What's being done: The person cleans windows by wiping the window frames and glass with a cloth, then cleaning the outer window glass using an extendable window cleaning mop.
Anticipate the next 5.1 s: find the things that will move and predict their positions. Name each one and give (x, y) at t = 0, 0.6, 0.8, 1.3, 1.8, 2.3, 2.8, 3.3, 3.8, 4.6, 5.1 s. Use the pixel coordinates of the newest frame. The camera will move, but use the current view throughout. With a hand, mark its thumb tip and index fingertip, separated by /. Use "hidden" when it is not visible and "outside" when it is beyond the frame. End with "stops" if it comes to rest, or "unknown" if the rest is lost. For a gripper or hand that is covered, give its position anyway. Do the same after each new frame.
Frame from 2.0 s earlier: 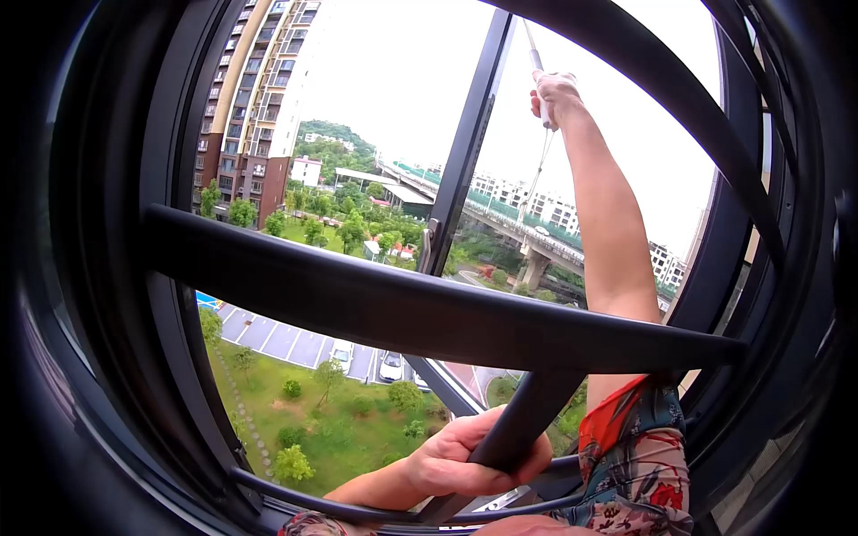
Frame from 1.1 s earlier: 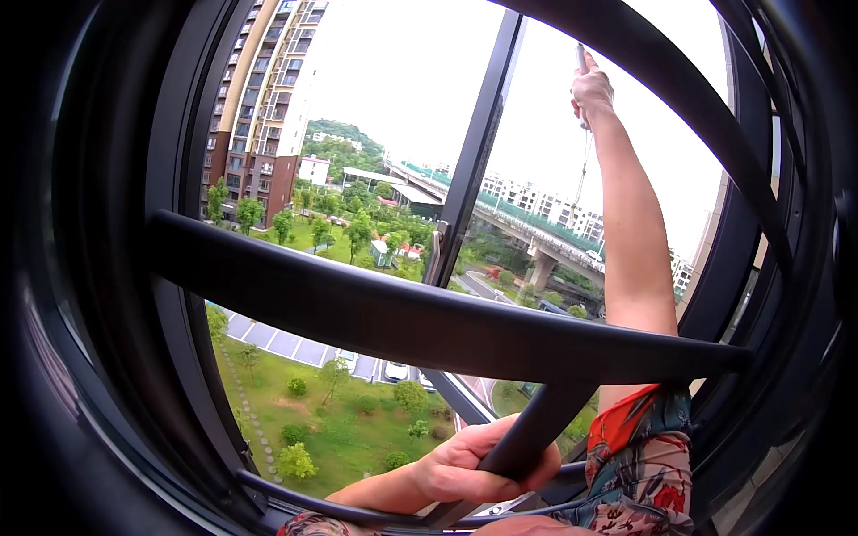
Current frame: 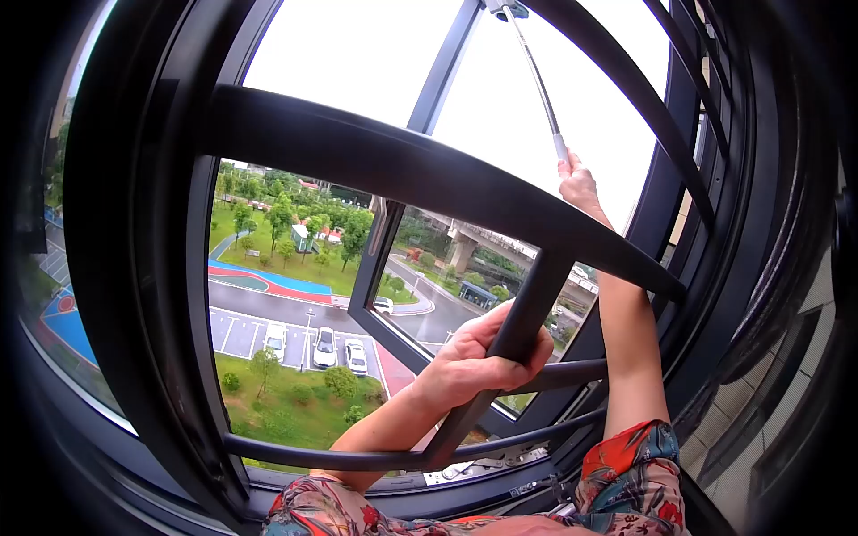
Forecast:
extendable window mop with blue cloth: (540, 83) (515, 128) (574, 240) (615, 226) (623, 233) (630, 240) (638, 248) (604, 233) (596, 236) (533, 189) (521, 229)
left hand: (525, 378)/(550, 297) (520, 376)/(547, 309) (520, 375)/(546, 311) (515, 381)/(547, 327) (512, 379)/(544, 329) (514, 378)/(535, 348) (518, 377)/(541, 337) (493, 319)/(553, 323) (590, 267)/(592, 276) (437, 342)/(440, 342) (463, 310)/(462, 313)
right hand: (564, 161)/(568, 148) (597, 281)/(598, 269) (599, 292)/(599, 281) (609, 220)/(606, 239) (599, 172)/(599, 194) (600, 191)/(599, 212) (628, 272)/(626, 285) (584, 270)/(580, 285) (579, 275)/(568, 283) (556, 300)/(555, 303) (551, 310)/(555, 306)

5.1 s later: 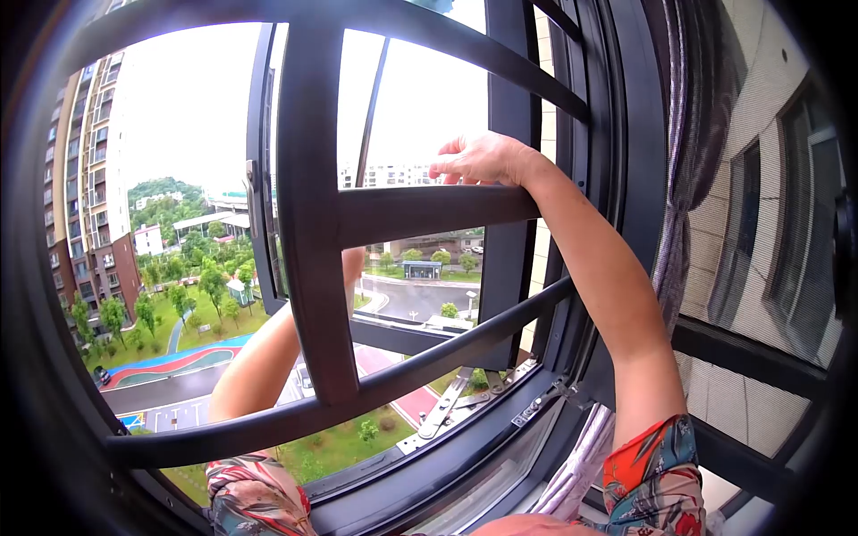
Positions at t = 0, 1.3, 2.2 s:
extendable window mop with blue cloth: (369, 121) (353, 136) (421, 152)
left hand: (345, 232)/(351, 240) (320, 351)/(318, 356) (348, 392)/(341, 399)
right hand: (427, 171)/(436, 172) (422, 170)/(430, 172) (447, 124)/(426, 101)

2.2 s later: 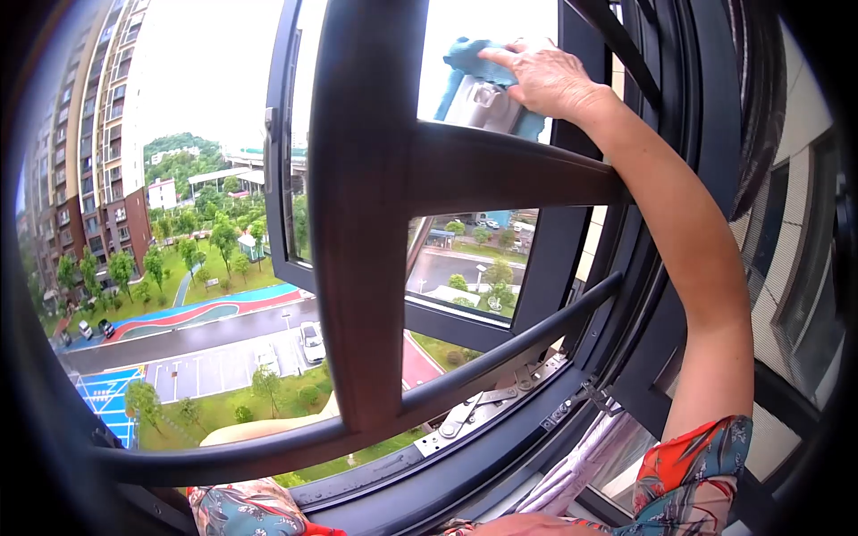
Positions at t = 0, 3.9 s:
extendable window mop with blue cloth: (476, 110) (538, 408)
left hand: (359, 371)/(350, 378) (463, 380)/(463, 367)
right hand: (512, 82)/(488, 53) (678, 274)/(678, 224)

